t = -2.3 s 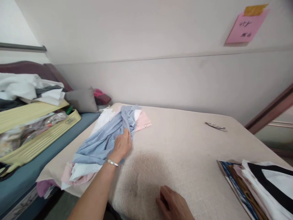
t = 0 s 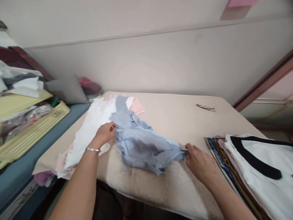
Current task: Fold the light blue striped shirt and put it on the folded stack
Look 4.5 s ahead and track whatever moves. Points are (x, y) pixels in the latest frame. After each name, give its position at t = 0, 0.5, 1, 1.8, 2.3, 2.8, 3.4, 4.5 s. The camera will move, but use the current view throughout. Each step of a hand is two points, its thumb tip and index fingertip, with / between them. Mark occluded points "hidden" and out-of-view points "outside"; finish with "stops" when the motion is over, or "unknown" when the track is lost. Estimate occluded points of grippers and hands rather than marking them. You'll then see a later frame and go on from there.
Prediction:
light blue striped shirt: (143, 144) (141, 146) (143, 139) stops
left hand: (114, 132)/(116, 129) (118, 148)/(126, 148) (129, 134)/(128, 135) (131, 133)/(129, 135) (131, 133)/(129, 135) (130, 133)/(128, 136) (130, 137)/(128, 139) (128, 142)/(124, 143)
right hand: (189, 153)/(186, 151) (171, 165)/(166, 170) (177, 142)/(181, 151) (165, 147)/(165, 145) (170, 151)/(174, 155) (181, 154)/(177, 146) (180, 155)/(179, 152) (179, 154)/(179, 155)

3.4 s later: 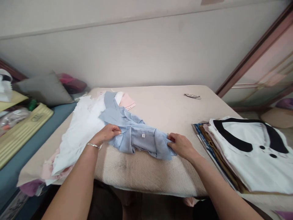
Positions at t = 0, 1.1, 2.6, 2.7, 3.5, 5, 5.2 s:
left hand: (121, 133)/(119, 135) (120, 138)/(115, 140) (119, 129)/(115, 133) (119, 129)/(115, 133) (121, 137)/(120, 139) (115, 136)/(114, 137) (113, 137)/(112, 138)
right hand: (171, 143)/(169, 141) (169, 143)/(169, 143) (167, 141)/(171, 145) (167, 141)/(171, 145) (170, 145)/(170, 144) (172, 149)/(169, 149) (174, 150)/(172, 152)

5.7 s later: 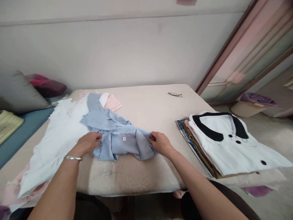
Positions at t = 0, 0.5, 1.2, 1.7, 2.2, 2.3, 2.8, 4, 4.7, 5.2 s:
light blue striped shirt: (119, 134) (120, 134) hidden hidden (116, 142) hidden (133, 124) (137, 131) stops
right hand: (152, 141)/(150, 139) (161, 142)/(158, 142) unknown

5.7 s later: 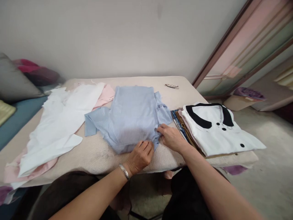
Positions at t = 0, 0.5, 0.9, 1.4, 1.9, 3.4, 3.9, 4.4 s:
left hand: (152, 152)/(154, 146) (154, 153)/(157, 149) (153, 155)/(155, 153) (103, 142)/(112, 138) (102, 147)/(108, 147) (102, 150)/(107, 150) (131, 156)/(131, 156) (126, 153)/(123, 148)
right hand: (163, 135)/(159, 133) (170, 134)/(166, 133) (170, 129)/(173, 130) (157, 139)/(154, 140) (158, 149)/(154, 148) (166, 147)/(164, 147) (146, 156)/(146, 155) (147, 152)/(149, 149)

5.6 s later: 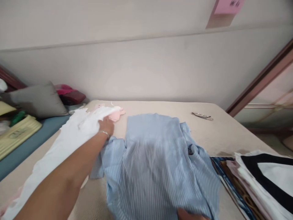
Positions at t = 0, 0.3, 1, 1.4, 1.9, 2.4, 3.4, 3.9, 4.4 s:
light blue striped shirt: (155, 168) (155, 168) (154, 169) (154, 166) (155, 165) (156, 166) (152, 171) (153, 168) (158, 159)
pile of white and pink clothes: (66, 147) (70, 145) (71, 152) stops
left hand: (112, 125)/(112, 122) (126, 122)/(124, 119) (153, 124)/(149, 121) (163, 128)/(160, 123) (108, 189)/(104, 186) (112, 198)/(112, 195) (103, 203)/(113, 196) (111, 199)/(116, 195) (127, 200)/(130, 201)

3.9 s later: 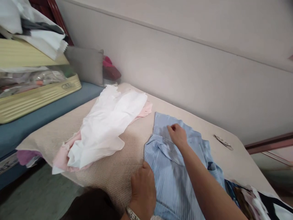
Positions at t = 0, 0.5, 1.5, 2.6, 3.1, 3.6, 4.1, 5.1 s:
light blue striped shirt: (176, 165) (181, 160) (182, 171) (180, 171) (184, 170) (184, 170) (185, 171) (182, 171)
left hand: (145, 172)/(145, 170) (155, 179)/(157, 180) (150, 185)/(152, 187) (153, 178)/(157, 180) (152, 175)/(156, 176) (151, 174)/(154, 176) (157, 170)/(154, 171) (161, 197)/(171, 180)
right hand: (169, 126)/(170, 129) (160, 119)/(161, 119) (159, 122)/(162, 119) (193, 150)/(194, 152) (244, 129)/(245, 130) (262, 121)/(263, 120) (250, 114)/(254, 111) (194, 103)/(196, 102)

